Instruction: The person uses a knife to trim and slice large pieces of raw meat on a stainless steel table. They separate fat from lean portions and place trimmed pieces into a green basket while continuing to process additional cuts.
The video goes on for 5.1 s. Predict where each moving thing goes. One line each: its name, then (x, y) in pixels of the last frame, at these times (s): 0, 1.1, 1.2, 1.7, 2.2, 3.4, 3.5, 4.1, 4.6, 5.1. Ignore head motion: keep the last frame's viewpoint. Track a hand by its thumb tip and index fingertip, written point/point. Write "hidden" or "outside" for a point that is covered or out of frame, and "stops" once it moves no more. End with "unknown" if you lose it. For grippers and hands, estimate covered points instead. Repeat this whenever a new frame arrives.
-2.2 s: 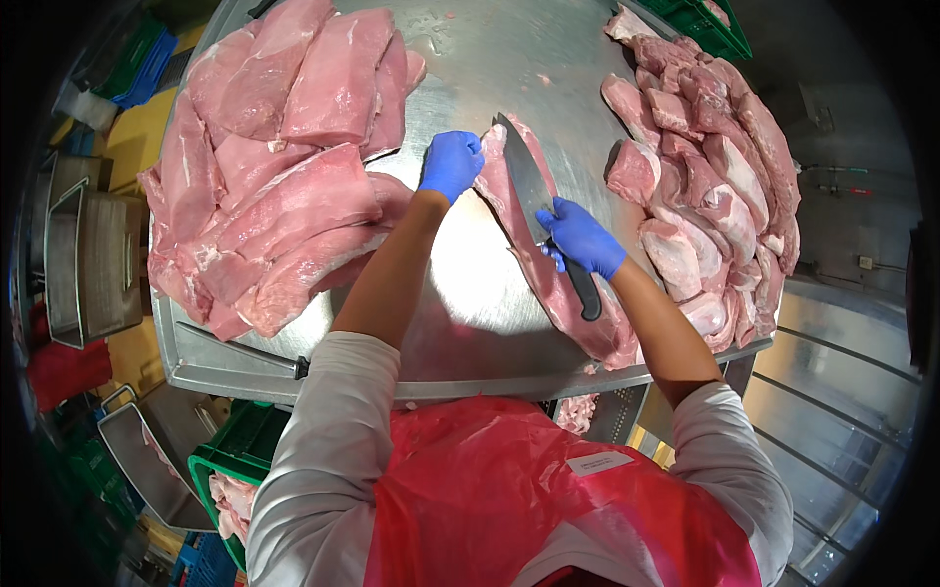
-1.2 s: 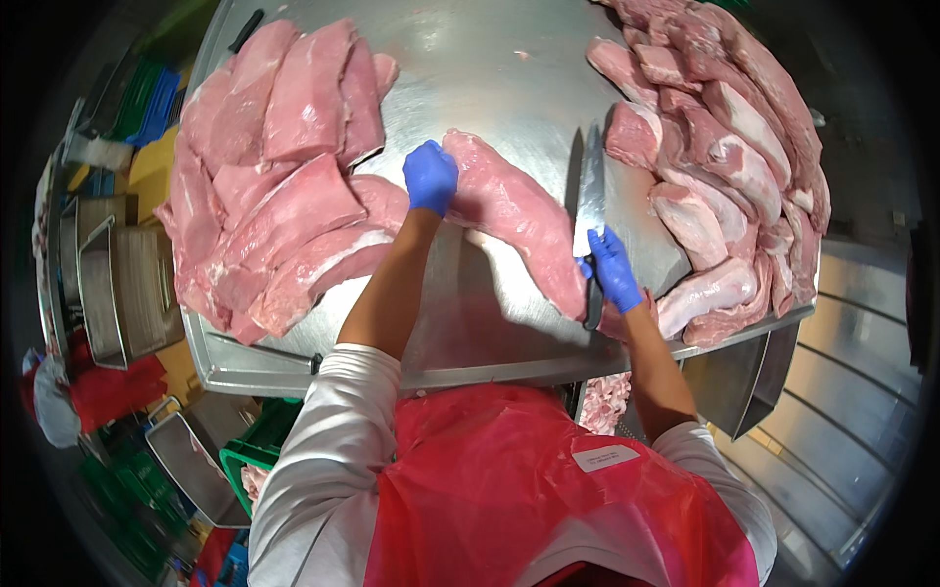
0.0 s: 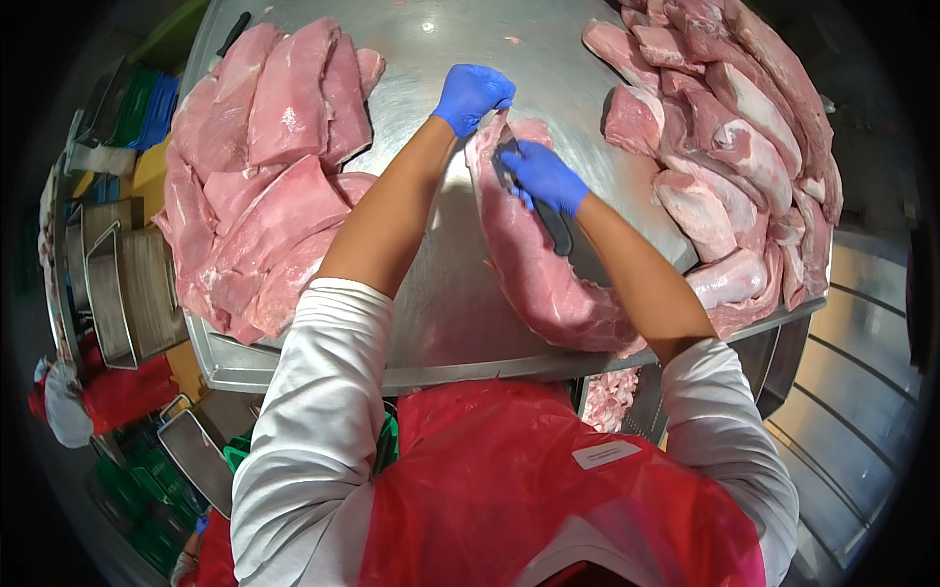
large black-handled knife: (526, 179) (491, 178) (480, 172) (560, 201) (610, 304) (637, 243) (633, 243) (641, 245) (623, 183) (576, 305)
long lean pork loin: (532, 264) (526, 271) (526, 267) (535, 266) (528, 242) (528, 242) (528, 242) (528, 242) (528, 242) (542, 230)
thin strip of meat trimming: (499, 120) (406, 166) (406, 172) (427, 150) (280, 215) hidden hidden hidden hidden hidden
left hand: (509, 88)/(509, 96) (425, 168)/(426, 176) (426, 166)/(426, 172) (445, 148)/(441, 156) (247, 245)/(252, 230) (320, 488)/(298, 490) (350, 497)/(330, 496) (317, 505)/(296, 505) (275, 393)/(258, 374) (504, 271)/(498, 200)
right hand: (506, 160)/(505, 172) (494, 184)/(494, 187) (479, 176)/(481, 177) (552, 211)/(549, 214) (628, 298)/(634, 294) (631, 238)/(625, 243) (633, 237)/(627, 239) (640, 247)/(633, 251) (623, 191)/(621, 190) (581, 341)/(586, 333)

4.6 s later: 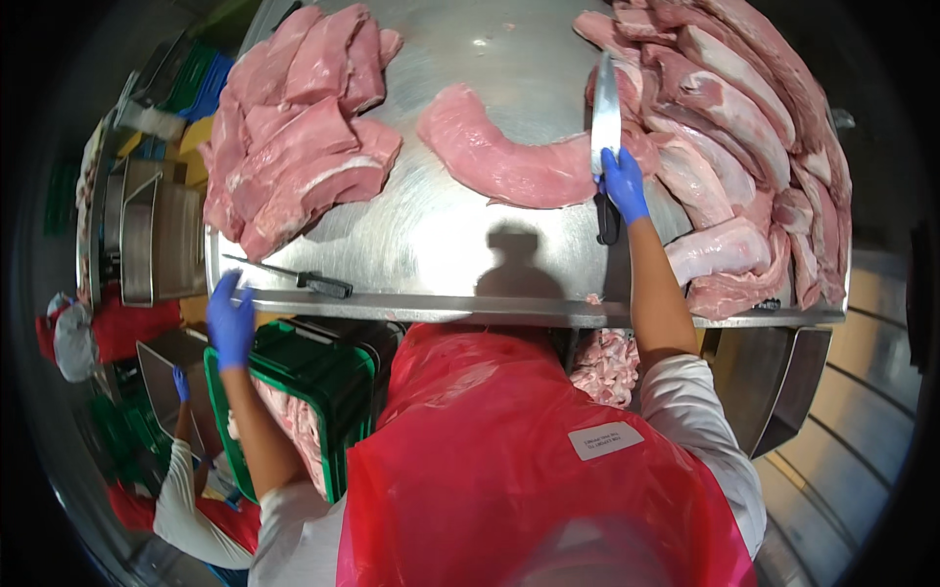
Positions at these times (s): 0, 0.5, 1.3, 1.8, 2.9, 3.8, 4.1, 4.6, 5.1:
large black-handled knife: (605, 147) (556, 257) (555, 266) (588, 165) (637, 300) (650, 344) (666, 402) (668, 377) (622, 239)
long lean pork loin: (517, 169) (523, 182) (493, 200) (265, 139) (260, 146) stops
pork loin with pale membrane: (717, 251) (717, 251) (717, 251) (717, 251) (717, 251) (717, 251) (721, 253) (614, 203) (487, 196)
short pork loin end piece: hidden hidden (546, 170) (546, 170) (508, 131) hidden hidden hidden hidden
left hand: (261, 299)/(251, 281) (486, 218)/(485, 156) (494, 209)/(488, 182) (266, 138)/(260, 95) (518, 119)/(516, 107) (552, 139)/(554, 118) (682, 275)/(692, 224) (532, 207)/(541, 161) (448, 248)/(430, 216)
right hand: (604, 154)/(605, 155) (560, 293)/(566, 286) (549, 271)/(560, 266) (580, 183)/(584, 184) (626, 317)/(629, 315) (631, 347)/(631, 348) (642, 407)/(647, 405) (650, 386)/(648, 385) (611, 260)/(615, 249)

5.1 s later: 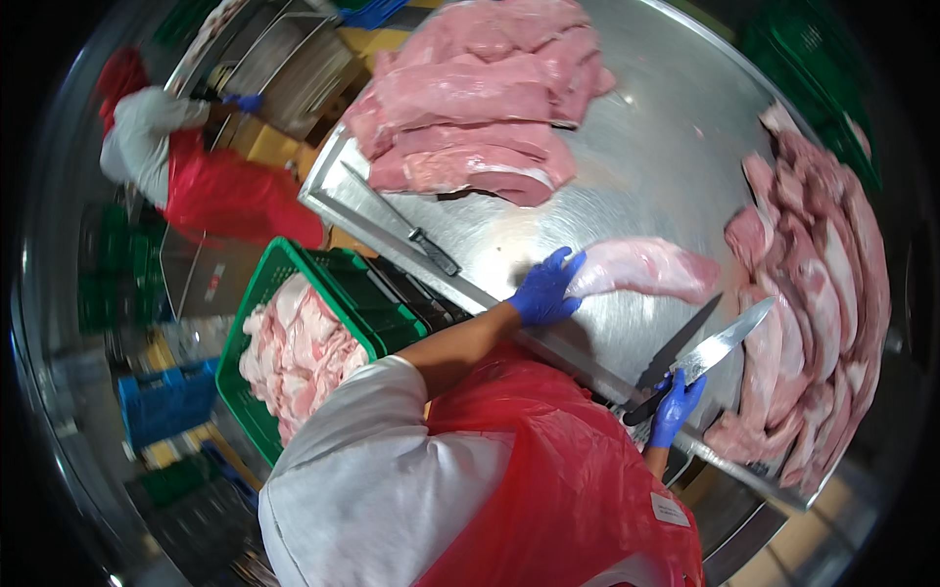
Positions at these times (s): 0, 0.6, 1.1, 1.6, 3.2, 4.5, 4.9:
large black-handled knife: (698, 361) (681, 342) (696, 315) (639, 310) (528, 294) (494, 280) (478, 300)
black-handled honing steel: (402, 222) (412, 222) (507, 384) (342, 485) (251, 476) (307, 491) (323, 485)
pork loin with pale membrane: (634, 267) (621, 280) stops
left hand: (569, 285)/(572, 249) (443, 216)/(443, 224) (519, 373)/(500, 383) (449, 439)/(434, 439) (302, 405)/(293, 396) (412, 448)/(402, 446) (416, 438)/(411, 439)
right hand: (681, 372)/(687, 365) (677, 339)/(690, 315) (677, 336)/(688, 317) (586, 301)/(583, 282) (549, 296)/(549, 293) (493, 296)/(486, 274) (467, 304)/(456, 260)

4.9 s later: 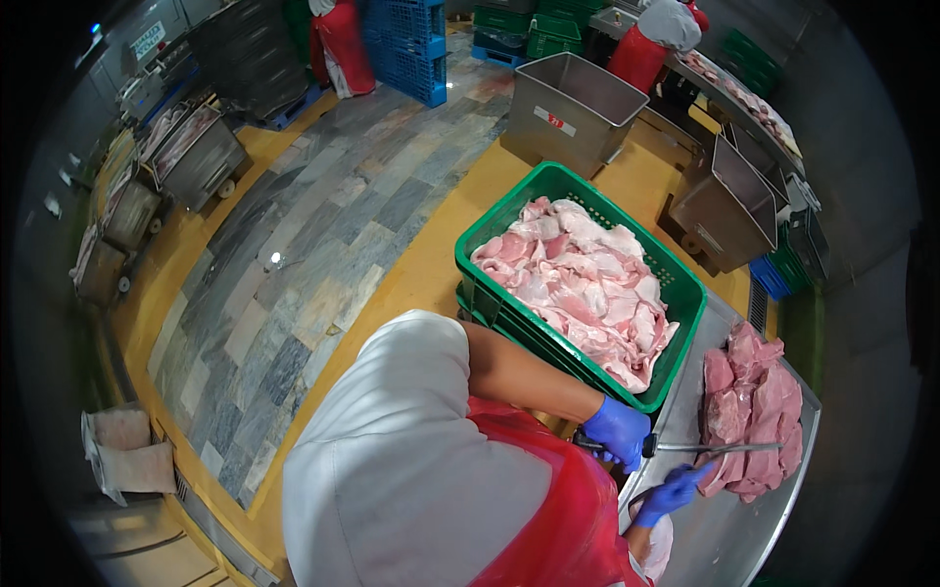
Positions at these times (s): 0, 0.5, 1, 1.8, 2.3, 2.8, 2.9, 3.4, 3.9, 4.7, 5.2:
large black-handled knife: (690, 477) (716, 491) (741, 476) (645, 501) (689, 537) (685, 542) (648, 490) (652, 546) (628, 511) (652, 430) (635, 576)
black-handled honing steel: (683, 448) (676, 424) (701, 411) (744, 395) (701, 471) (687, 473) (686, 468) (707, 468) (752, 462) (715, 502) (678, 545)
left hand: (626, 472)/(620, 466) (620, 434)/(613, 427) (648, 391)/(640, 375) (656, 372)/(657, 363) (618, 479)/(614, 465) (606, 478)/(602, 465) (604, 479)/(601, 467) (661, 415)/(667, 409) (698, 424)/(705, 416) (617, 487)/(615, 478) (609, 505)/(605, 494)
right hand: (693, 473)/(713, 459) (723, 488)/(732, 482) (726, 475)/(723, 468) (644, 513)/(643, 517) (672, 538)/(684, 534) (656, 534)/(669, 531) (639, 504)/(660, 500) (646, 539)/(654, 537) (636, 537)/(636, 538) (633, 494)/(660, 484) (609, 571)/(630, 575)

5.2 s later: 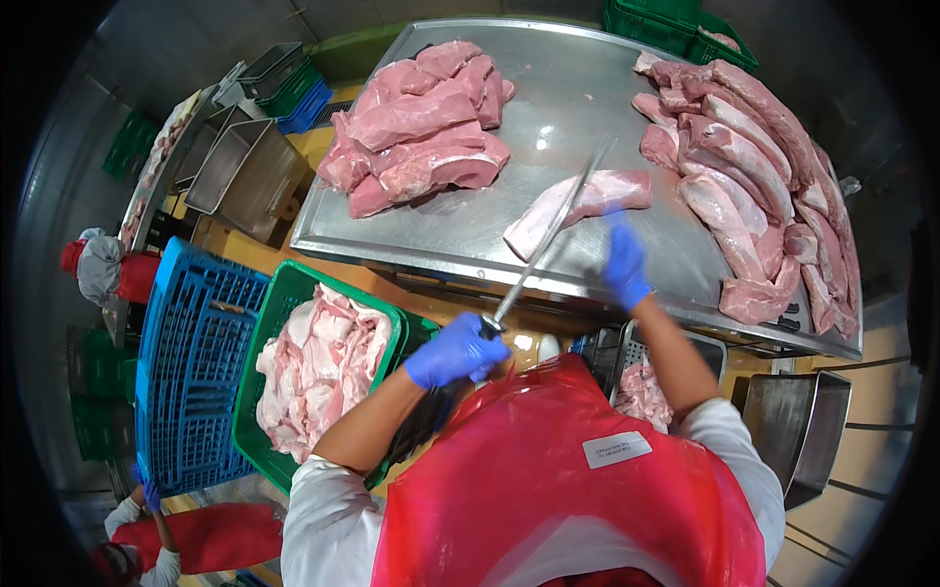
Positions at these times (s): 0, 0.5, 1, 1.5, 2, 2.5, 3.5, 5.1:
large black-handled knife: (614, 220) (724, 136) (690, 219) (727, 317) (702, 296) (622, 166) (683, 286) (621, 194)
black-handled honing steel: (532, 264) (595, 177) (508, 136) (573, 118) (579, 110) stops
pork loin with pale membrane: (576, 201) (576, 201) (576, 201) (576, 201) (587, 192) (580, 199) (591, 202) (592, 167)
left hand: (505, 349)/(492, 358) (511, 231)/(503, 224) (485, 193)/(477, 194) (563, 146)/(554, 148) (560, 229)/(552, 183) (532, 268)/(534, 214) (529, 183)/(536, 153) (612, 158)/(621, 139)
right hand: (613, 256)/(614, 226) (692, 155)/(676, 158) (689, 244)/(687, 248) (714, 337)/(707, 341) (694, 312)/(688, 316) (620, 168)/(615, 177) (692, 302)/(695, 296) (616, 203)/(637, 195)

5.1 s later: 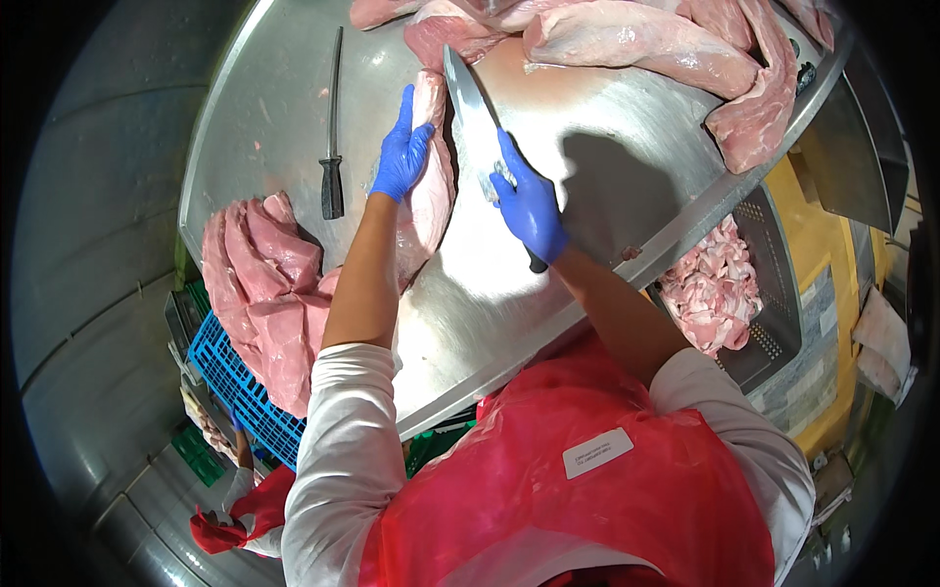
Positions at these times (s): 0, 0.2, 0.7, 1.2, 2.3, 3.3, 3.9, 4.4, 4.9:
large black-handled knife: (488, 158) (475, 111) (500, 156) (562, 135) (676, 181) (619, 177) (573, 182) (558, 170) (559, 188)
pork loin with pale membrane: (426, 183) (432, 179) (442, 178) (424, 187) (438, 194) (435, 209) (434, 214) (456, 197) (456, 194)
left hand: (429, 126)/(407, 89) (434, 124)/(414, 87) (437, 131)/(433, 91) (496, 111)/(479, 94) (548, 133)/(539, 115) (516, 147)/(513, 150) (532, 134)/(516, 144) (517, 113)/(505, 119) (509, 109)/(499, 117)
right hand: (496, 177)/(504, 134) (483, 129)/(489, 87) (508, 173)/(517, 131) (573, 173)/(578, 130) (686, 220)/(696, 176) (633, 228)/(640, 178) (592, 217)/(588, 167) (581, 193)/(568, 144) (571, 208)/(549, 157)

